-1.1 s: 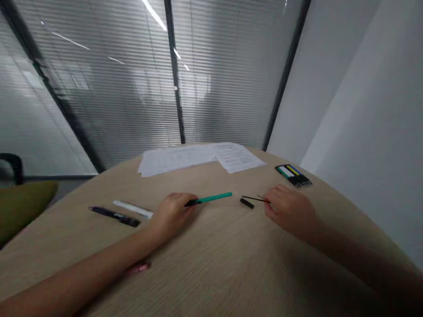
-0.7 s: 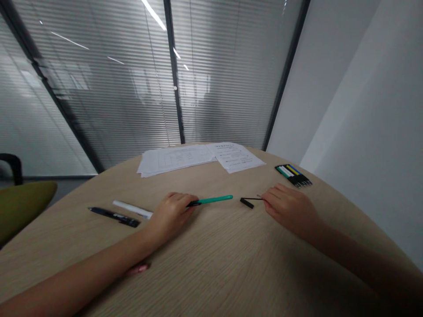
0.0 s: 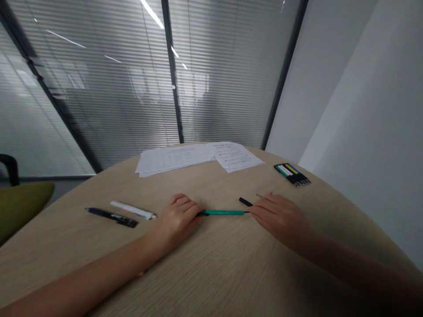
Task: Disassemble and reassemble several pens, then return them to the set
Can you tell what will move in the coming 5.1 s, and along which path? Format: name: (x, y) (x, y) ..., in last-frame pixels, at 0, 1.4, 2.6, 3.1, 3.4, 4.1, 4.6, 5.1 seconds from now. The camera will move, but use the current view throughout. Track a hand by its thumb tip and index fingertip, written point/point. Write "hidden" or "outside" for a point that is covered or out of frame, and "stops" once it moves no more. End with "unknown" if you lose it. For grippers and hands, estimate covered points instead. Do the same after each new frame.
green pen: (220, 212) (196, 197) (222, 216) (222, 217) (225, 219) (225, 220) (219, 209) (217, 203)
thin ink refill: (249, 212) (180, 170) hidden hidden hidden hidden hidden hidden
small pen spring: (259, 195) (257, 199) (253, 214) (252, 215) (250, 218) (251, 220) hidden hidden
left hand: (202, 215)/(205, 213) (202, 214)/(208, 212) (206, 221)/(210, 217) (207, 221)/(210, 218) (206, 223)/(210, 219) (207, 223)/(211, 219) (205, 220)/(208, 215) (203, 218)/(207, 212)
right hand: (255, 213)/(251, 214) (261, 199)/(261, 200) (263, 217)/(257, 220) (263, 217)/(259, 220) (259, 220)/(254, 224) (259, 220)/(251, 215) (258, 209)/(252, 194) (254, 209)/(248, 212)

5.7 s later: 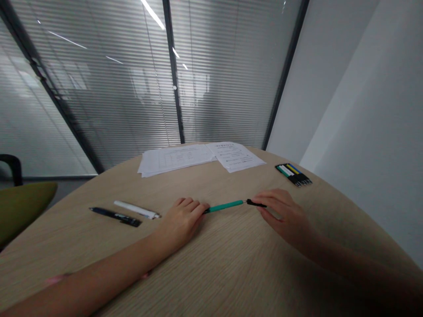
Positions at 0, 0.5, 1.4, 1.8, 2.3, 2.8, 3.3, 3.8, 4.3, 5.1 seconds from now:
green pen: (222, 207) (226, 211) (230, 223) (229, 217) (218, 204) (224, 212) (227, 214) (228, 216) (230, 218) (230, 213)
black rubber grip sleeve: (256, 203) (253, 207) (247, 222) (243, 215) (229, 199) (237, 209) (239, 212) (241, 212) (244, 215) (243, 211)
metal pen tip cone: (273, 194) (273, 194) (273, 194) (271, 194) (270, 194) (258, 205) (256, 210) (256, 210) (259, 214) (258, 209)
left hand: (203, 215)/(208, 211) (206, 217)/(210, 213) (211, 226)/(218, 220) (210, 222)/(215, 217) (203, 214)/(207, 210) (207, 218)/(212, 215) (208, 220)/(212, 217) (207, 222)/(214, 217) (207, 223)/(216, 218) (208, 221)/(214, 214)
right hand: (261, 206)/(252, 203) (260, 209)/(249, 210) (251, 222)/(241, 222) (262, 199)/(252, 195) (271, 196)/(268, 198) (261, 210)/(256, 208) (258, 212)/(254, 212) (257, 211)/(254, 213) (258, 211)/(262, 225) (259, 211)/(251, 210)

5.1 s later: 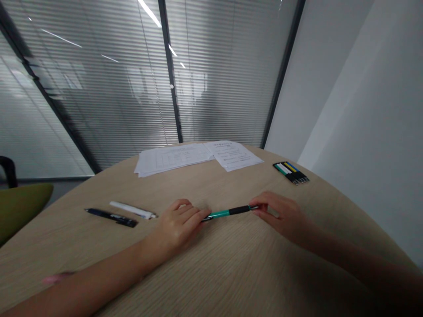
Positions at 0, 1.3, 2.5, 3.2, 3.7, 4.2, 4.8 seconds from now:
green pen: (227, 212) (227, 215) (228, 217) (231, 237) (245, 253) (266, 203) (275, 203)
black rubber grip sleeve: (239, 210) (241, 213) (241, 216) (244, 242) (266, 268) (264, 221) (279, 222)
metal pen tip cone: (254, 208) (256, 211) (255, 215) (268, 245) (282, 279) (263, 236) (283, 234)
left hand: (204, 220)/(211, 213) (204, 222)/(211, 215) (203, 222)/(212, 216) (200, 230)/(217, 225) (208, 230)/(223, 221) (205, 222)/(206, 203) (206, 229)/(207, 204)
right hand: (256, 209)/(248, 209) (256, 213)/(248, 208) (252, 217)/(257, 220) (247, 242)/(257, 270) (239, 256)/(235, 259) (261, 194)/(256, 203) (273, 199)/(263, 188)

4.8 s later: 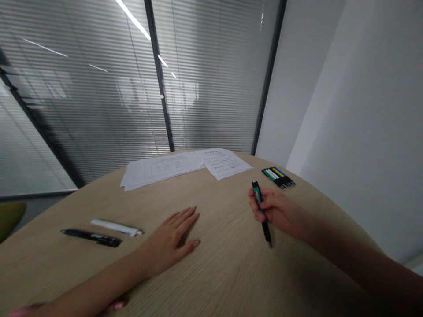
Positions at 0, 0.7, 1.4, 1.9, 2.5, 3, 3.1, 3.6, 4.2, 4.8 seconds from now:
green pen: (262, 212) (277, 213) (274, 216) (273, 218) (270, 212) (259, 193) (261, 189) (259, 192) (265, 178) (265, 177)
black rubber grip sleeve: (266, 231) (272, 230) (274, 233) (274, 236) (278, 230) hidden hidden hidden hidden hidden
metal pen tip cone: (270, 244) (268, 245) (271, 248) (271, 253) (283, 243) hidden hidden hidden hidden hidden
right hand: (260, 208)/(251, 197) (278, 177)/(290, 196) (278, 173)/(289, 197) (276, 175)/(289, 200) (261, 179)/(263, 194) (264, 195)/(255, 194) (264, 192)/(258, 192) (273, 198)/(265, 193) (272, 184)/(270, 185) (274, 182)/(272, 183)

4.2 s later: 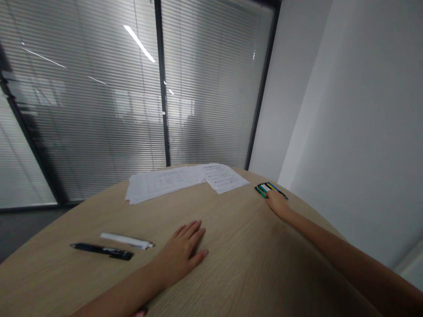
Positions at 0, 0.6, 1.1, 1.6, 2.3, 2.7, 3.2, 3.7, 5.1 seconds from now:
pink pen: (139, 313) (139, 313) (139, 313) (139, 313) outside (180, 288) (231, 241) (240, 219) (178, 239)
left hand: (205, 253)/(204, 231) (205, 253)/(205, 231) (205, 253)/(205, 231) (204, 253)/(206, 232) (200, 254)/(204, 232) (199, 237)/(203, 236) (223, 274)/(225, 282) (208, 250)/(212, 245) (175, 206)/(165, 233)
right hand: (269, 198)/(267, 199) (270, 197)/(268, 197) (268, 194)/(268, 193) (208, 263)/(211, 262) outside/(153, 312) (212, 269)/(211, 270) (239, 205)/(238, 212) (235, 191)/(235, 195) (240, 207)/(239, 199)

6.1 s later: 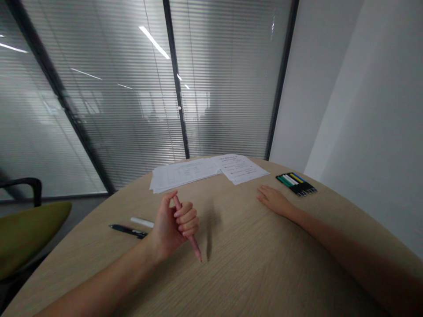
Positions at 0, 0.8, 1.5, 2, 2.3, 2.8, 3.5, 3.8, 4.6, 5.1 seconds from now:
pink pen: (188, 228) (197, 220) (226, 199) (230, 214) (235, 215) (233, 208) (232, 208) (230, 205) (232, 207) (231, 203)
left hand: (181, 192)/(174, 217) (183, 185)/(185, 212) (223, 199)/(221, 198) (223, 219)/(219, 227) (221, 212)/(222, 234) (219, 211)/(216, 216) (219, 213)/(218, 214) (218, 210)/(217, 210) (218, 209)/(217, 213) (210, 199)/(209, 214)
right hand: (258, 197)/(257, 190) (257, 196)/(255, 191) (247, 204)/(250, 219) (253, 206)/(259, 220) (258, 207)/(264, 220) (258, 203)/(260, 213) (257, 202)/(261, 215) (255, 205)/(255, 203) (258, 204)/(258, 213) (258, 204)/(258, 204)

